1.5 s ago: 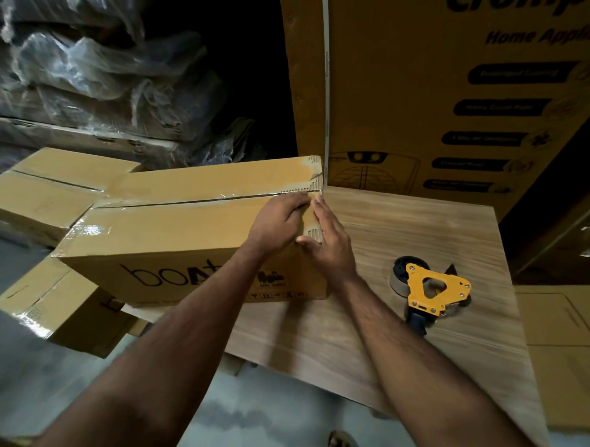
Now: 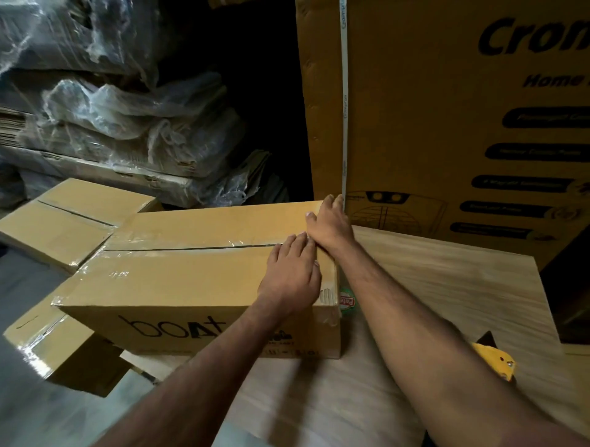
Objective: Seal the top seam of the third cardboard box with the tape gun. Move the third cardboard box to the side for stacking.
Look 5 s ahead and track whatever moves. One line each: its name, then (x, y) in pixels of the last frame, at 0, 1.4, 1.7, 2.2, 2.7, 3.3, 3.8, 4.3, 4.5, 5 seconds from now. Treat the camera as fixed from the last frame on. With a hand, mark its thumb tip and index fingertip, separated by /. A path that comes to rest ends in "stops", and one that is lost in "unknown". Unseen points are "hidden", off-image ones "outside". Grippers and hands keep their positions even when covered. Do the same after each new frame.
boAt cardboard box: (203, 277) (203, 277) (205, 276) (210, 300) (209, 329) (223, 335) (28, 253) outside outside (39, 304)
left hand: (315, 259)/(311, 234) (308, 254)/(308, 235) (288, 279)/(260, 268) (221, 356)/(202, 317) outside/(124, 417) outside/(95, 446) outside outside outside outside
right hand: (310, 210)/(333, 195) (313, 305)/(327, 267) (319, 312)/(328, 283) (261, 427)/(257, 394) (217, 414)/(223, 371) (236, 435)/(258, 424) outside outside outside (35, 270)/(50, 262)

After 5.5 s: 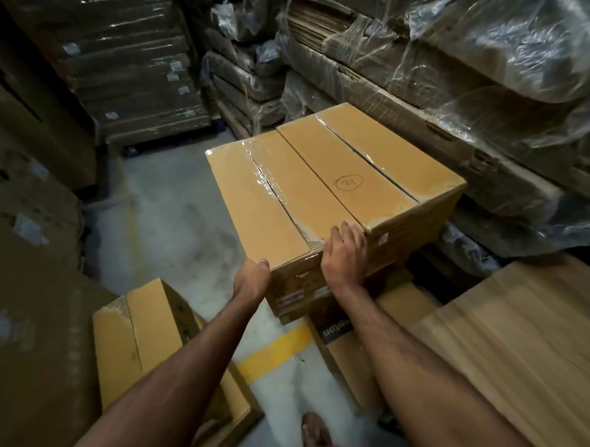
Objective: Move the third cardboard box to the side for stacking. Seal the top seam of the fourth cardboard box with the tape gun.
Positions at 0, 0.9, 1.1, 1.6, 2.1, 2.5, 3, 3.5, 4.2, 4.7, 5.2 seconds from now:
boAt cardboard box: (281, 217) (346, 269) stops
boAt cardboard box: (146, 339) (154, 362) (158, 356) (153, 334) (190, 369) outside outside outside outside outside outside
left hand: (261, 261)/(261, 277) outside outside (18, 357)/(25, 360) outside unknown
right hand: (329, 238)/(332, 229) (178, 424)/(188, 393) (188, 432)/(195, 397) (127, 302)/(134, 291) (103, 357)/(113, 321) unknown

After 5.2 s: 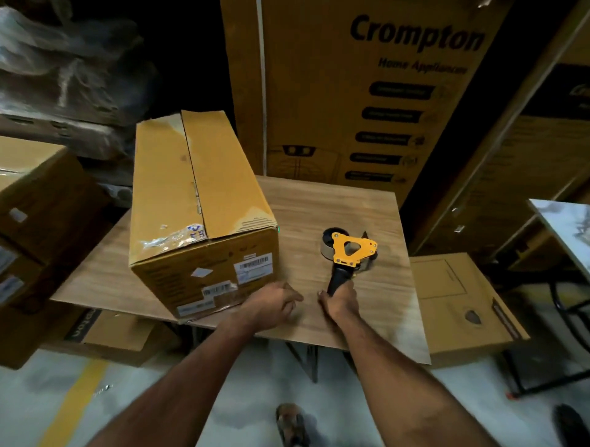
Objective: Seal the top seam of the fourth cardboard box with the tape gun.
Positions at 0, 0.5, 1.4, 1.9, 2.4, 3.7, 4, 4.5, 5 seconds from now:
yellow and black tape gun: (348, 254) (352, 207) (206, 85) (196, 79) (186, 80) (189, 113) (190, 115) (187, 112) (184, 119)
left hand: (293, 300)/(302, 294) (316, 226)/(322, 225) (201, 94)/(150, 21) (148, 67)/(178, 107) (178, 107)/(171, 109) (184, 117)/(185, 119) (186, 128)/(187, 131) (180, 123)/(180, 124) (182, 128)/(184, 122)
right hand: (320, 293)/(344, 289) (338, 238)/(342, 253) (212, 130)/(222, 136) (193, 115)/(196, 118) (181, 115)/(183, 113) (185, 137)/(187, 140) (185, 141)/(187, 141) (180, 127)/(187, 135) (183, 134)/(180, 145)

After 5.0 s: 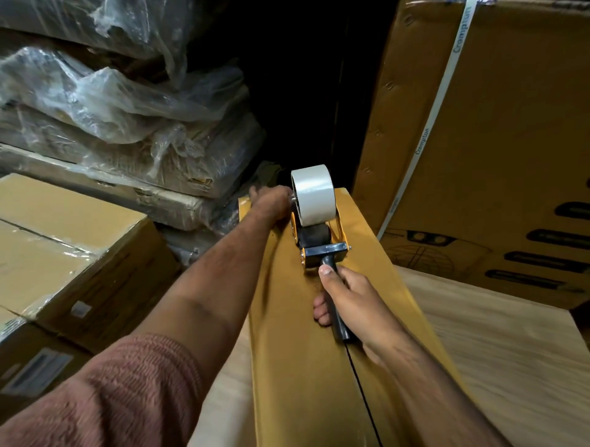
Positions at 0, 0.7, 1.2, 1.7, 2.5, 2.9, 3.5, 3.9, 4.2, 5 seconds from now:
yellow and black tape gun: (319, 232) (341, 301) (365, 395) outside outside outside outside outside outside outside
left hand: (287, 210)/(288, 198) (299, 250)/(294, 210) unknown
right hand: (321, 265)/(312, 277) (344, 349)/(334, 369) outside outside outside outside outside outside outside outside

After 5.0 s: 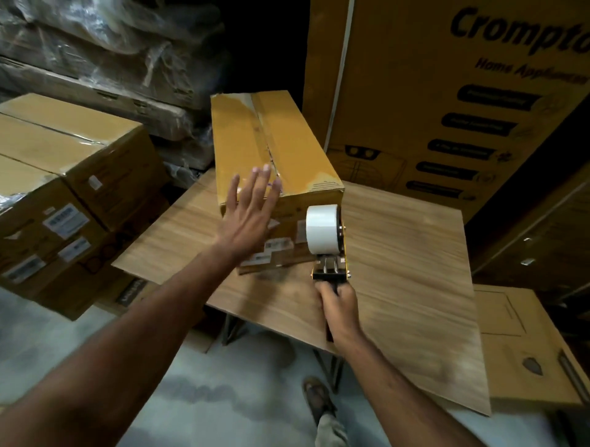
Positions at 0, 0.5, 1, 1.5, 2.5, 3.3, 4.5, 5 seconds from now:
boAt cardboard box: (272, 180) (272, 180) (272, 180) (272, 180) (272, 193) (267, 230) (273, 235) (273, 235)
yellow and black tape gun: (327, 251) (417, 283) (423, 277) stops
left hand: (278, 230)/(272, 176) (354, 340)/(359, 312) (327, 257)/(322, 251) (289, 205)/(268, 176) (270, 235)/(264, 195) (258, 205)/(251, 192) (230, 113)/(230, 117) (231, 110)/(229, 121)
right hand: (318, 283)/(319, 296) (396, 312)/(411, 317) (359, 265)/(362, 253) (293, 190)/(304, 178) (288, 230)/(296, 202) (261, 210)/(269, 208) (234, 104)/(240, 116) (243, 114)/(236, 112)

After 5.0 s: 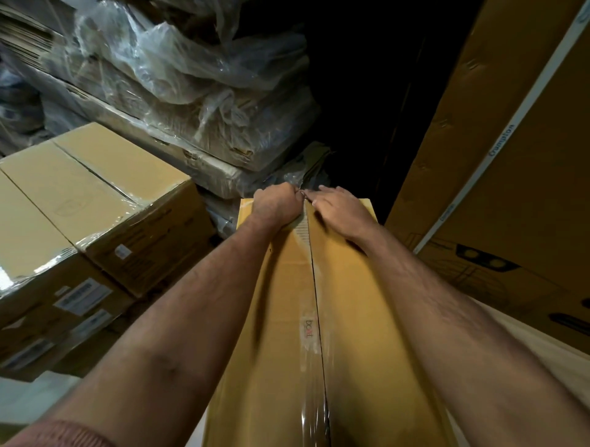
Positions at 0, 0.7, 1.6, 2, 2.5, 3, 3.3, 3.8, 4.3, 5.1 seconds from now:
boAt cardboard box: (318, 332) (318, 332) (318, 332) (318, 332) (318, 332) (318, 332) (318, 332) (341, 342) (326, 321) (215, 308)
left hand: (299, 189)/(293, 198) (297, 245)/(302, 224) (303, 316)/(307, 285) (307, 387)/(313, 340) outside/(314, 436) outside outside outside outside outside
right hand: (315, 199)/(305, 190) (314, 234)/(304, 218) (323, 353)/(310, 313) (330, 389)/(310, 345) outside/(318, 396) outside outside outside outside outside

